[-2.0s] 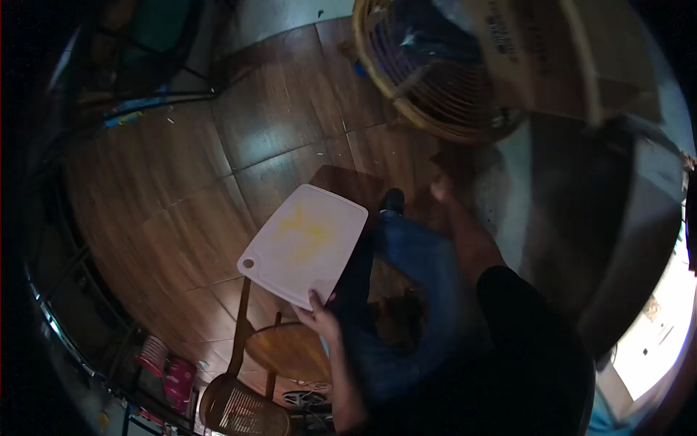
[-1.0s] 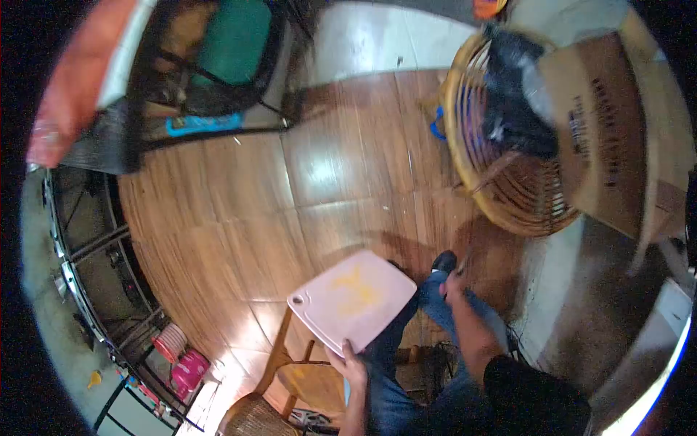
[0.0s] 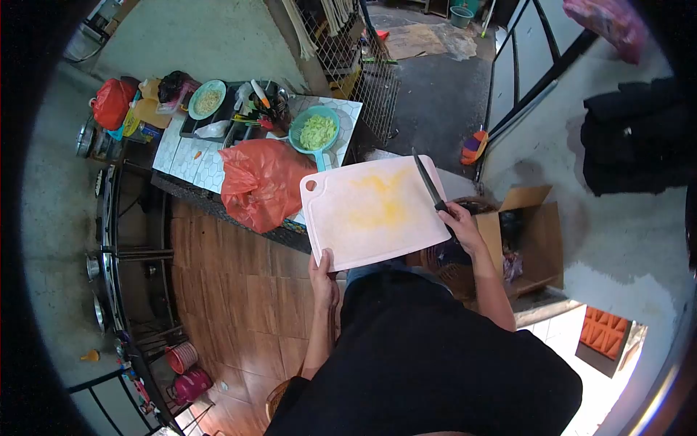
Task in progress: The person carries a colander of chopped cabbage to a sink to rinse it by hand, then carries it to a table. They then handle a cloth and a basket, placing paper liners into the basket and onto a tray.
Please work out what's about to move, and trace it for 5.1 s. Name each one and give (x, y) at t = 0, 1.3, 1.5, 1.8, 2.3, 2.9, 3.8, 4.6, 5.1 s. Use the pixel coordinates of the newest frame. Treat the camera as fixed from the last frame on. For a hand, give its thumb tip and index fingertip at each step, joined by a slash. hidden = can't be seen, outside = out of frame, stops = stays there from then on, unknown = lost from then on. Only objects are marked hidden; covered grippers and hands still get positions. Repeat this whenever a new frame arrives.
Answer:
pink cutting board with yellow stain: (376, 211) (264, 203) (271, 189) (347, 146) (493, 250) (487, 291) (483, 286) (481, 294) (510, 275)
black-handled kitchen knife: (433, 195) (325, 134) (324, 125) (328, 124) (334, 124) stops
brown cardboard box: (521, 244) (521, 244) (521, 244) (521, 244) (521, 244) (521, 244) (527, 241) (524, 242) (522, 227)
left hand: (324, 250)/(326, 241) (214, 245)/(215, 243) (216, 230)/(219, 229) (277, 162)/(281, 159) (438, 255)/(443, 239) (426, 263)/(427, 264) (526, 211)/(514, 225) (509, 220)/(510, 211) (493, 216)/(501, 216)
right hand: (439, 214)/(437, 210) (330, 120)/(335, 114) (330, 101)/(334, 101) (440, 150)/(419, 150) (474, 290)/(481, 279) (479, 318)/(485, 308) (481, 315)/(478, 312) (478, 329)/(474, 329) (499, 304)/(497, 295)

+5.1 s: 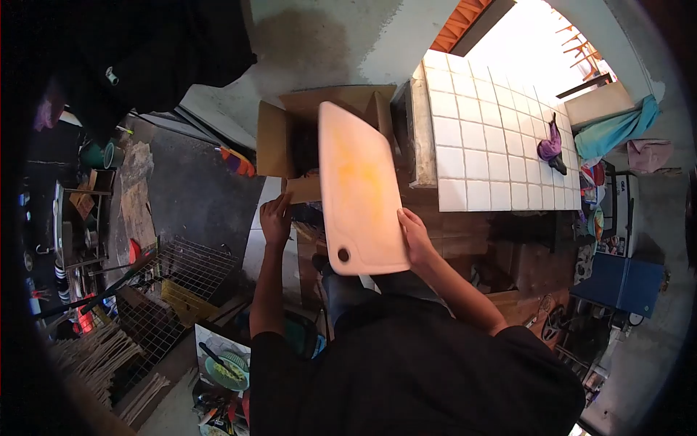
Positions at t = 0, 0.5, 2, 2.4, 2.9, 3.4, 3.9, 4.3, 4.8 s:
pink cutting board with yellow stain: (360, 191) (391, 150) (375, 240) (375, 237) (370, 238) (368, 238) (367, 237) (346, 206) (333, 168)
brown cardboard box: (310, 142) (329, 136) (342, 137) (338, 134) (338, 136) (343, 135) (341, 133) (340, 126) (339, 125)
left hand: (289, 204)/(289, 193) (299, 181)/(286, 175) (291, 167)/(284, 152) (283, 163)/(274, 151) (285, 109)/(282, 99) (308, 128)/(302, 102) (332, 157)/(322, 140) (308, 150)/(302, 139) (279, 255)/(281, 253)
right hand: (397, 211)/(386, 211) (398, 186)/(393, 192) (412, 227)/(408, 228) (411, 224)/(408, 222) (403, 225)/(402, 225) (401, 224)/(399, 224) (404, 232)/(400, 230) (382, 209)/(378, 205) (358, 185)/(355, 188)

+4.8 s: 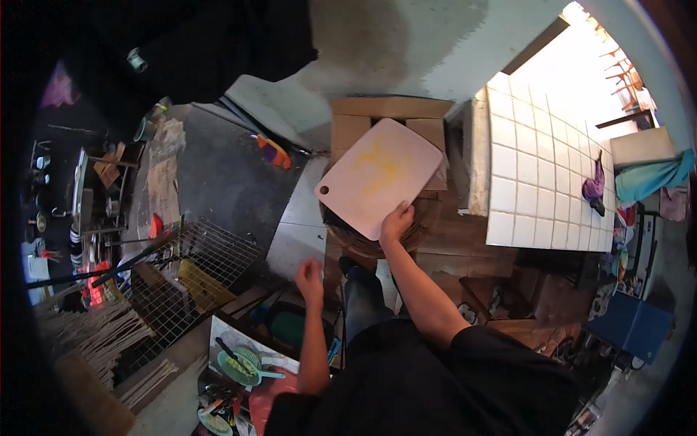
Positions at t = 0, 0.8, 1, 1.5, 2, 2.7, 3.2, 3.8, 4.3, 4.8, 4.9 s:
pink cutting board with yellow stain: (379, 178) (386, 150) (386, 150) (386, 150) (386, 150) hidden hidden hidden hidden hidden hidden
black-handled kitchen knife: (232, 355) (232, 355) (232, 355) (231, 359) (190, 291) (122, 189) (104, 158) (78, 175) (85, 169) stops
teal colander of chopped cabbage: (240, 365) (240, 365) (240, 365) (239, 366) (180, 313) (111, 232) (84, 216) (75, 217) (65, 215) (66, 210) (67, 206)
left hand: (313, 262)/(314, 260) (307, 363)/(319, 366) (273, 378)/(285, 380) (255, 375)/(262, 368) (192, 324)/(200, 322) (113, 238)/(117, 236) (85, 220)/(87, 219) (75, 214)/(77, 213) (66, 215)/(66, 215) (65, 211)/(67, 209) (67, 209)/(68, 207)
right hand: (405, 201)/(400, 203) (392, 206)/(384, 208) (327, 253)/(328, 251) (217, 343)/(222, 340) (195, 275)/(196, 275) (125, 185)/(129, 188) (106, 156)/(108, 157) (80, 177)/(81, 177) (87, 175)/(88, 173) (76, 188)/(78, 188) (68, 201)/(70, 203)

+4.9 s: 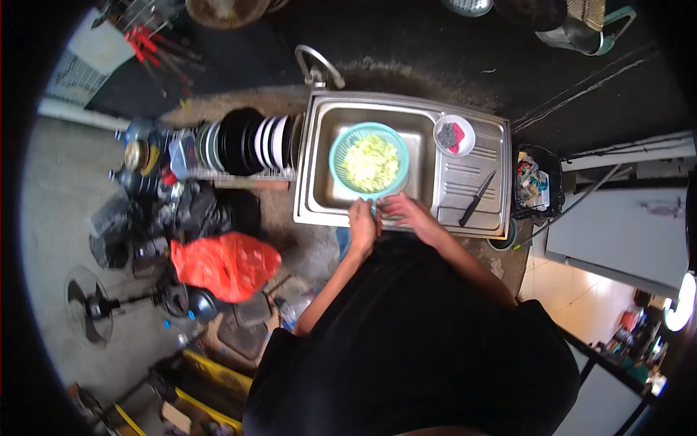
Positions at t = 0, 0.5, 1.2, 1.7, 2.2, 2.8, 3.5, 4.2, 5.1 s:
teal colander of chopped cabbage: (369, 160) (378, 131) (345, 111) (349, 118) (352, 118) (346, 128) (362, 112) (364, 115) (366, 119)
left hand: (370, 203)/(378, 207) (318, 85)/(311, 92) (314, 90)/(299, 84) (354, 116)/(351, 106) (364, 131)/(365, 115) (349, 127)/(344, 121) (364, 121)/(369, 105) (354, 113)/(369, 105) (364, 120)/(365, 111)
right hand: (400, 196)/(390, 204) (384, 160)/(374, 171) (361, 135)/(357, 149) (356, 144)/(353, 159) (360, 146)/(356, 160) (357, 155)/(349, 167) (367, 143)/(363, 153) (369, 144)/(362, 154) (368, 150)/(363, 161)

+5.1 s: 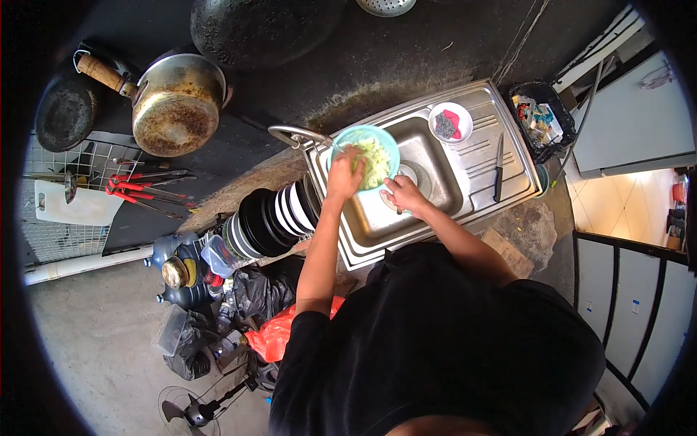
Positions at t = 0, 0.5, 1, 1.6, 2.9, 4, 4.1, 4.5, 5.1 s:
left hand: (363, 159)/(360, 150) (305, 177)/(316, 191) (334, 182)/(347, 176) (336, 178)/(348, 171) (325, 171)/(332, 169) (330, 161)/(341, 156) (337, 161)/(351, 156) (322, 160)/(336, 157) (324, 161)/(336, 159)
right hand: (381, 183)/(382, 194) (370, 183)/(371, 195) (385, 182)/(392, 177) (366, 175)/(349, 162) (371, 164)/(345, 157) (363, 161)/(343, 150) (364, 154)/(355, 143) (364, 166)/(338, 149) (360, 168)/(337, 151)

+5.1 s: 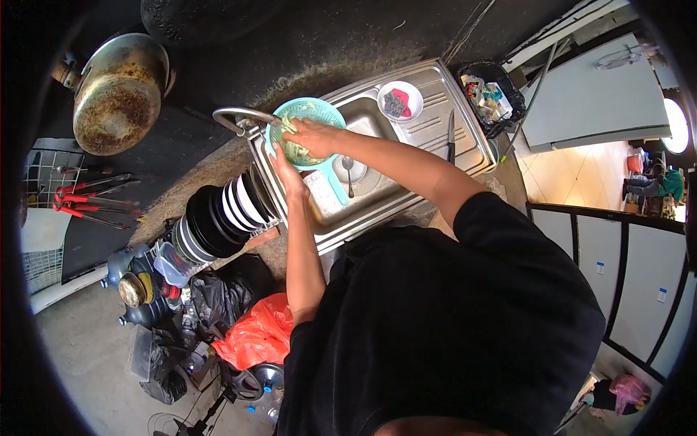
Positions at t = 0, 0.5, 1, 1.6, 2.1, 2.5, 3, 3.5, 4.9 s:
left hand: (272, 146)/(284, 144) (275, 149)/(288, 143) (267, 150)/(275, 144) (265, 150)/(278, 142) (263, 152)/(279, 144) (270, 152)/(283, 143) (272, 150)/(289, 141) (268, 150)/(284, 142) (270, 161)/(282, 153)
right hand: (310, 151)/(285, 135) (303, 139)/(289, 121) (292, 143)/(289, 135) (279, 144)/(277, 139) (283, 142)/(276, 135) (293, 153)/(284, 137) (309, 164)/(292, 139) (300, 148)/(284, 129) (266, 124)/(280, 120)

